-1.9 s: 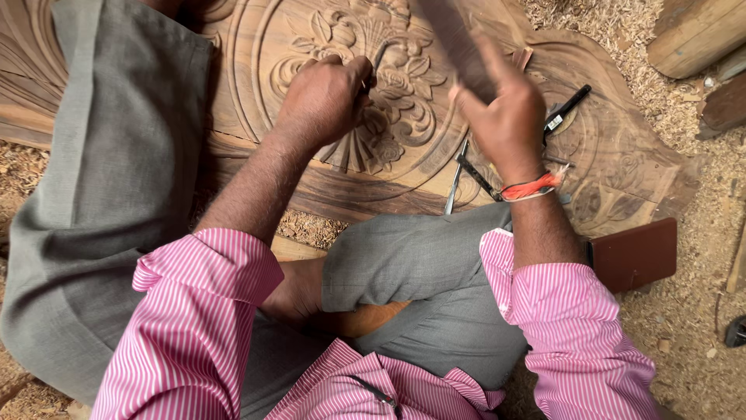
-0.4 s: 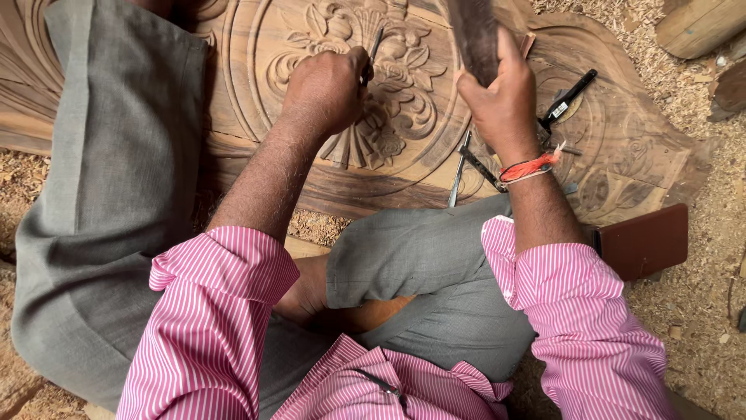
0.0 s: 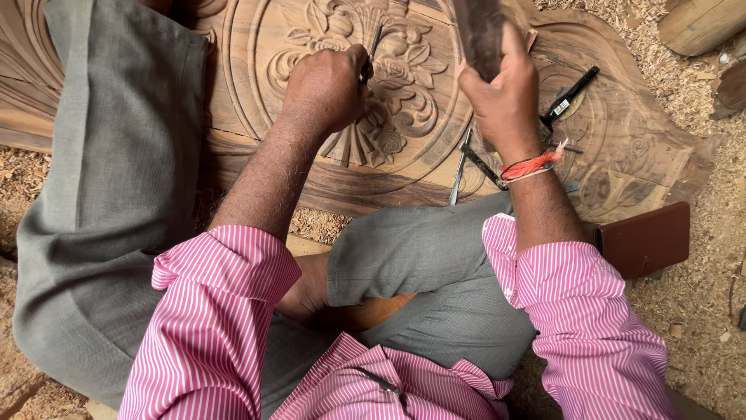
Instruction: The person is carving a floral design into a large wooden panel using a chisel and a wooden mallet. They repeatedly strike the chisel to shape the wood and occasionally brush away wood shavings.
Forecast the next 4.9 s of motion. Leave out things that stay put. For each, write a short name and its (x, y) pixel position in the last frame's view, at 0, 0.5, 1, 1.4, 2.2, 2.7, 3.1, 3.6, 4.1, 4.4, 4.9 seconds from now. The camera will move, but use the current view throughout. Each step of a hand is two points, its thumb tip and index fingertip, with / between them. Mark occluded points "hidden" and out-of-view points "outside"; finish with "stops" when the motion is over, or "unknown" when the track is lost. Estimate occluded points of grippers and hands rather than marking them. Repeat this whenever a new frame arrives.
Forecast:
dark wooden mallet stick: (483, 47) (422, 45) (439, 45) (442, 45) (429, 41) (476, 38) (488, 42) (501, 36) (425, 45) (487, 36) (416, 54)
thin steel chisel: (368, 63) (368, 69) (368, 66) (367, 66) (364, 71) (363, 70) (363, 73) (366, 76) (364, 79) (364, 81) (362, 86)
left hand: (357, 87)/(357, 68) (359, 84)/(356, 71) (355, 90)/(355, 73) (356, 93)/(351, 72) (356, 93)/(352, 77) (360, 96)/(355, 81) (361, 99)/(353, 84) (362, 103)/(355, 83) (367, 107)/(352, 87) stops
right hand: (462, 61)/(477, 26) (455, 96)/(457, 41) (462, 86)/(467, 37) (466, 93)/(468, 39) (466, 89)/(465, 40) (469, 73)/(475, 16) (477, 73)/(489, 28) (480, 59)/(496, 12) (466, 87)/(457, 37) (468, 66)/(485, 12) (459, 93)/(443, 42)

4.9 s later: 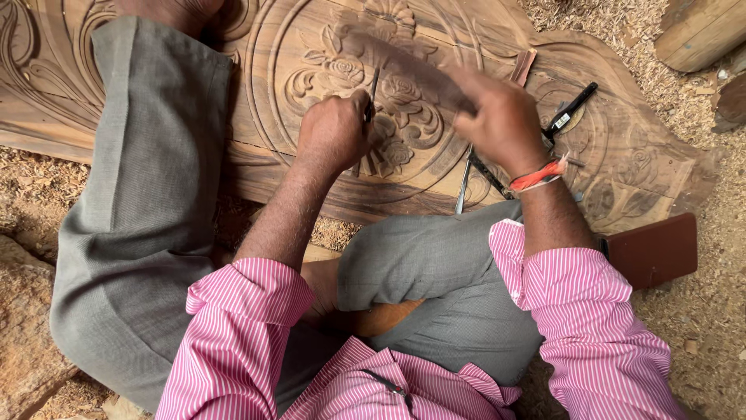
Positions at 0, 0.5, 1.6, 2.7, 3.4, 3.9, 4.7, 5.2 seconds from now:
dark wooden mallet stick: (422, 75) (421, 77) (480, 69) (468, 80) (473, 77) (408, 91) (406, 85) (438, 75)
thin steel chisel: (371, 105) (368, 107) (305, 195) (319, 181) (365, 124) (366, 120) stops
left hand: (373, 123)/(360, 111) (369, 126)/(357, 111) (325, 209)/(315, 198) (332, 198)/(317, 185) (363, 134)/(356, 127) (360, 129)/(356, 123) (363, 130)/(358, 122) (365, 133)/(356, 124)
right hand: (464, 111)/(448, 63) (459, 107)/(445, 58) (478, 117)/(495, 74) (468, 130)/(484, 102) (472, 126)/(482, 94) (438, 129)/(438, 75) (434, 125)/(437, 73) (435, 110)/(449, 54)

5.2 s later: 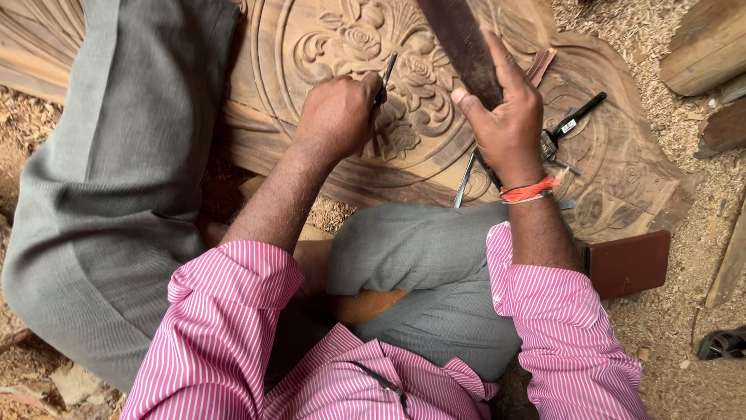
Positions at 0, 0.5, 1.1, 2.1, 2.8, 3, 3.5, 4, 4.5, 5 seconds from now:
dark wooden mallet stick: (469, 56) (429, 61) (466, 29) (425, 32) (415, 45) (411, 25) (407, 56) (409, 63) (505, 54) (502, 49)
thin steel chisel: (381, 93) (378, 93) (379, 95) (372, 98) (371, 97) (372, 99) (366, 103) (363, 106) (344, 129) (342, 125)
left hand: (376, 109)/(368, 97) (370, 113)/(367, 99) (369, 113)/(364, 98) (364, 120)/(360, 103) (367, 119)/(358, 106) (368, 117)/(358, 107) (365, 119)/(356, 110) (363, 121)/(352, 112) (353, 149)/(337, 136) (353, 136)/(338, 129)
right hand: (458, 92)/(486, 34) (456, 108)/(455, 57) (458, 76)/(480, 8) (442, 83)/(446, 12) (447, 93)/(436, 22) (443, 80)/(446, 4) (446, 97)/(424, 33) (455, 104)/(433, 39) (487, 99)/(511, 53) (483, 99)/(497, 70)

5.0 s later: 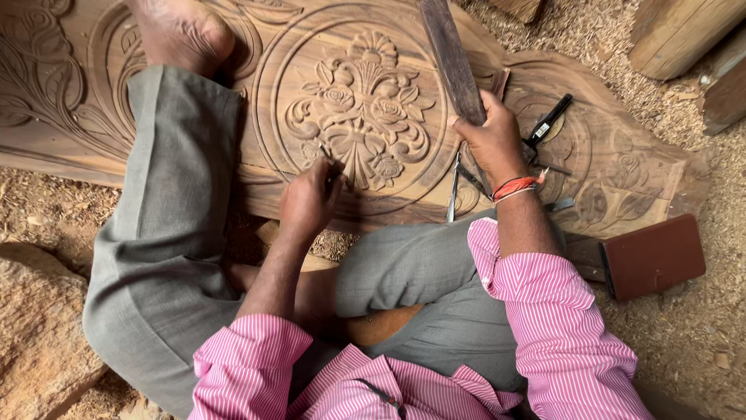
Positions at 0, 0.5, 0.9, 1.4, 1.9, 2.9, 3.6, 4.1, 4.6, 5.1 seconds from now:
dark wooden mallet stick: (459, 79) (520, 84) (510, 88) (496, 95) (399, 100) (454, 90) (425, 92) (457, 91) (455, 91) (401, 102)
thin steel chisel: (332, 167) (307, 172) (345, 140) (372, 133) (370, 133) (377, 133) (379, 128) (379, 132) stops
left hand: (342, 175)/(329, 171) (318, 183)/(304, 167) (354, 147)/(343, 142) (370, 143)/(365, 134) (366, 143)/(361, 135) (371, 149)/(366, 137) (379, 153)/(367, 140) (382, 157)/(366, 143) (374, 153)/(367, 142) (367, 151)/(365, 143)
right hand: (453, 123)/(461, 97) (499, 103)/(508, 97) (489, 99)/(495, 93) (475, 97)/(481, 87) (422, 141)/(424, 91) (431, 105)/(463, 52) (437, 138)/(450, 95) (435, 104)/(472, 57) (439, 106)/(474, 55) (421, 146)/(427, 90)

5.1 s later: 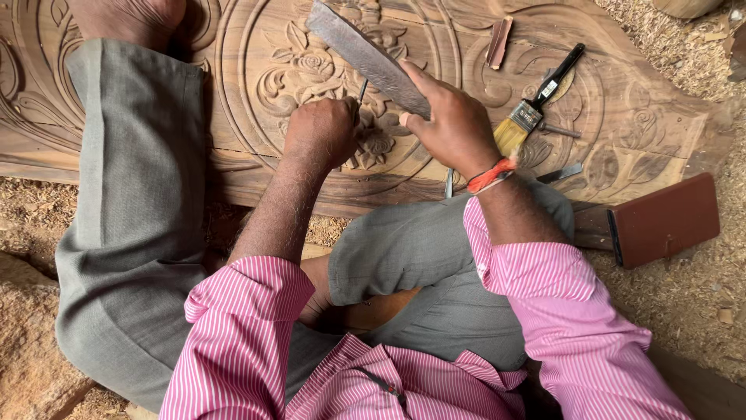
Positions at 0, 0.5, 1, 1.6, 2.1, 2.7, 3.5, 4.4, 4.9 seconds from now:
dark wooden mallet stick: (379, 69) (393, 58) (423, 53) (464, 53) (449, 54) (372, 79) (376, 81) (442, 54) (442, 52)
thin steel chisel: (358, 107) (361, 107) (361, 111) (347, 119) (353, 115) (355, 119) (353, 119) (350, 187) (313, 158)
left hand: (348, 126)/(346, 117) (348, 135)/(346, 120) (348, 139)/(345, 124) (350, 119)/(342, 113) (350, 135)/(345, 124) (344, 132)/(343, 126) (347, 135)/(340, 125) (347, 185)/(341, 179) (325, 166)/(319, 160)
right hand: (406, 118)/(408, 51) (421, 117)/(429, 59) (420, 95)/(439, 30) (444, 72)/(463, 13) (427, 76)/(448, 16) (411, 122)/(405, 62) (415, 126)/(409, 69) (437, 89)/(452, 23) (439, 91)/(458, 39)

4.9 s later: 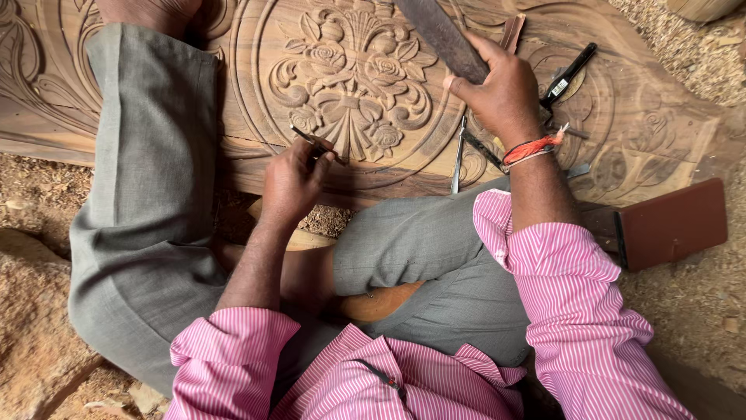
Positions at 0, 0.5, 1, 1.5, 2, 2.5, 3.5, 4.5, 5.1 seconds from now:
dark wooden mallet stick: (450, 44) (497, 44) (471, 52) (471, 71) (471, 71) (471, 71) (467, 48) (356, 157) (370, 137)
thin steel chisel: (318, 145) (257, 121) (270, 134) (268, 152) (275, 157) (266, 135) stops
dark metal chisel: (483, 150) (483, 150) (483, 150) (483, 150) (459, 149) (429, 148) (319, 144) (354, 149) (354, 156)
left hand: (330, 153)/(324, 147) (281, 137)/(263, 127) (279, 151)/(262, 138) (281, 178)/(255, 153) (287, 183)/(264, 156) (310, 177)/(290, 148) (334, 154)/(320, 147) (356, 162)/(338, 163) (345, 166)/(340, 165)
right hand: (446, 83)/(466, 31) (473, 61)/(496, 42) (483, 110)/(486, 112) (468, 164)/(477, 150) (467, 172)/(471, 162) (454, 118)/(460, 116) (482, 105)/(498, 72) (386, 231)/(391, 183) (385, 207)/(411, 149)

